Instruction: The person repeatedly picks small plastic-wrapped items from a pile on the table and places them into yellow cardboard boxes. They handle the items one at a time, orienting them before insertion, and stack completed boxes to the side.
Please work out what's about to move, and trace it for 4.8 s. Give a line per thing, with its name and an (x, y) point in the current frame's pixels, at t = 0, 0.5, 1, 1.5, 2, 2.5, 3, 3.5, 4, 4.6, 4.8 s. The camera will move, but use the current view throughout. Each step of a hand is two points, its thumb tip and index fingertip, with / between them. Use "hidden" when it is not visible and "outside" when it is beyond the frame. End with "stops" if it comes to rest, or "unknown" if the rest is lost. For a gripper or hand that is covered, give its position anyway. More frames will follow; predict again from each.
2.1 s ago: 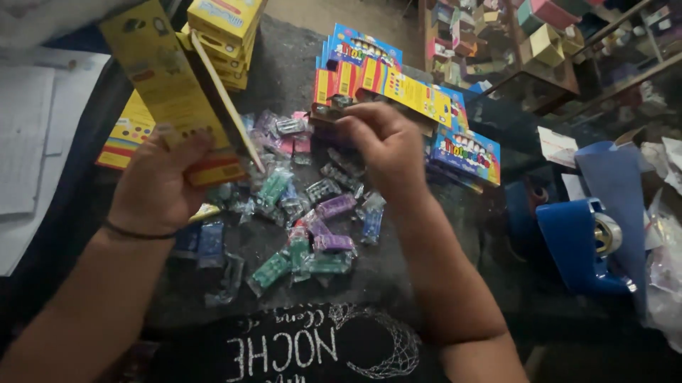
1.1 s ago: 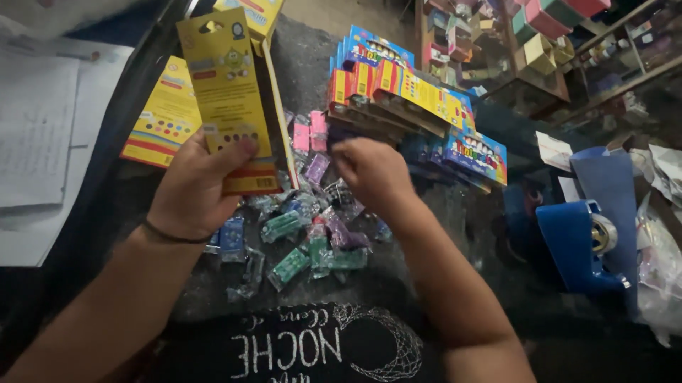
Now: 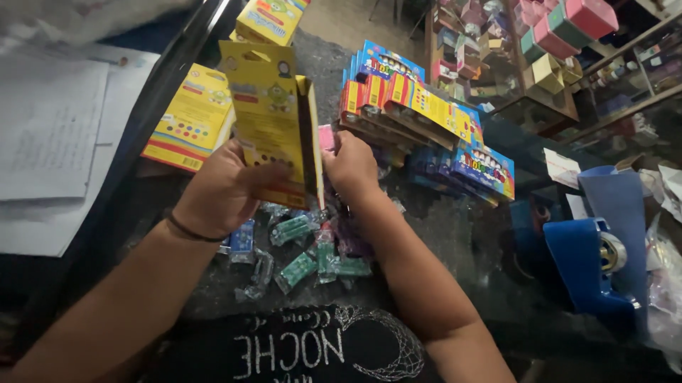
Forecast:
yellow cardboard box: (271, 126) (279, 126) (273, 119) (273, 117) (284, 124) (288, 130) (289, 134) (292, 141) stops
pink wrapped item: (326, 137) (325, 139) (340, 119) (329, 126) (326, 138) (322, 136) hidden hidden hidden hidden hidden
left hand: (299, 169)/(293, 132) (301, 162)/(287, 135) (299, 153)/(284, 128) (302, 150)/(291, 131) (305, 157)/(297, 135) (304, 160)/(297, 143) (295, 147)/(298, 146) (287, 141)/(296, 151) (292, 142)/(297, 150) (284, 137)/(291, 147) (287, 138)/(291, 152)
right hand: (322, 152)/(333, 144) (316, 147)/(326, 140) (341, 138)/(340, 117) (340, 141)/(336, 116) (322, 147)/(326, 115) (311, 144)/(315, 114) (312, 155)/(317, 118) (319, 156)/(330, 108) (310, 167)/(315, 113) (307, 172)/(316, 104) (312, 169)/(311, 105)

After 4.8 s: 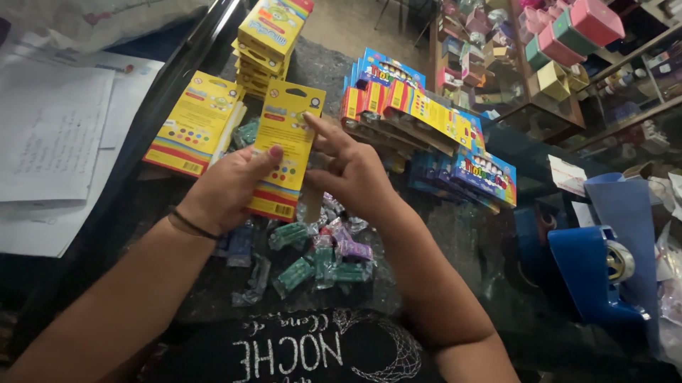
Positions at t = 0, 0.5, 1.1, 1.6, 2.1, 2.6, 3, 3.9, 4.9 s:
yellow cardboard box: (285, 151) (284, 150) (285, 153) (286, 154) (277, 145) (256, 131) (254, 127) (267, 128) (369, 109)
left hand: (283, 146)/(288, 159) (290, 142)/(292, 159) (297, 157)/(291, 164) (296, 146)/(293, 165) (290, 140)/(286, 159) (278, 143)/(267, 138) (275, 146)/(259, 135) (283, 148)/(276, 132) (257, 130)/(258, 143)
right hand: (307, 176)/(306, 113) (295, 173)/(291, 130) (302, 180)/(285, 132) (307, 180)/(283, 136) (293, 218)/(287, 135) (307, 182)/(316, 165) (287, 204)/(290, 182) (278, 183)/(293, 157) (359, 151)/(373, 137)

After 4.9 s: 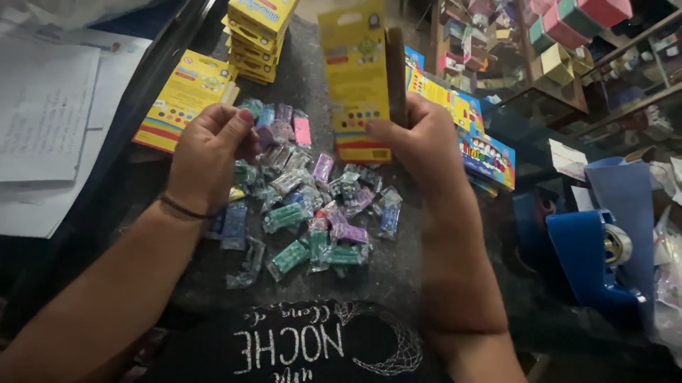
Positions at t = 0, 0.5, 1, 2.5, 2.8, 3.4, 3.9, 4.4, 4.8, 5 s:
yellow cardboard box: (358, 85) (398, 161) (496, 87) (436, 93) stops
yellow cardboard box: (183, 99) (183, 99) (183, 99) (195, 101) (195, 104) (299, 137) (324, 134) (326, 149) stops
left hand: (246, 111)/(248, 124) (245, 103)/(245, 118) (238, 105)/(238, 120) (213, 142)/(177, 105) (205, 139)/(180, 117) (317, 184)/(313, 182) (313, 195)/(311, 126) (315, 226)/(320, 135) (316, 225)/(322, 129) (316, 224)/(321, 129)
right hand: (348, 130)/(364, 116) (404, 186)/(409, 183) (483, 111)/(482, 108) (413, 108)/(399, 116) (383, 134)/(375, 132) (313, 164)/(308, 155) (335, 149)/(328, 148) (344, 145)/(351, 133) (346, 145)/(357, 112) (346, 147)/(363, 106)

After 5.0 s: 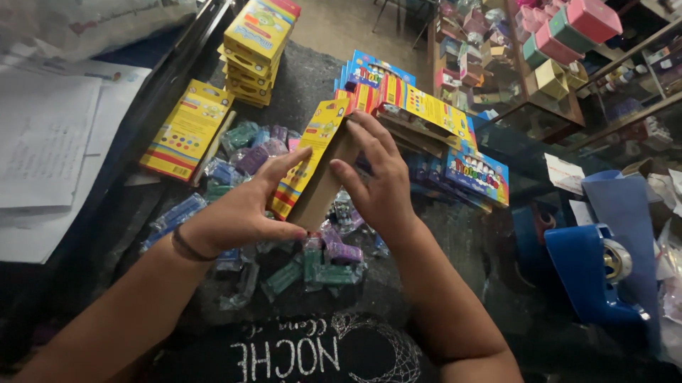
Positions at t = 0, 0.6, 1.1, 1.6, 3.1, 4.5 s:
yellow cardboard box: (313, 162) (315, 166) (317, 166) (263, 102) (250, 109) (270, 115)
grey item in clear wrapper: hidden hidden hidden hidden (276, 183) (299, 157)
left hand: (305, 237)/(309, 144) (306, 248)/(311, 155) (295, 231)/(313, 151) (237, 139)/(239, 103) (223, 130)/(231, 103) (274, 156)/(254, 118)
right hand: (333, 161)/(349, 121) (324, 169)/(348, 119) (340, 159)/(361, 119) (342, 174)/(343, 153) (277, 220)/(285, 206) (285, 167)/(294, 149)

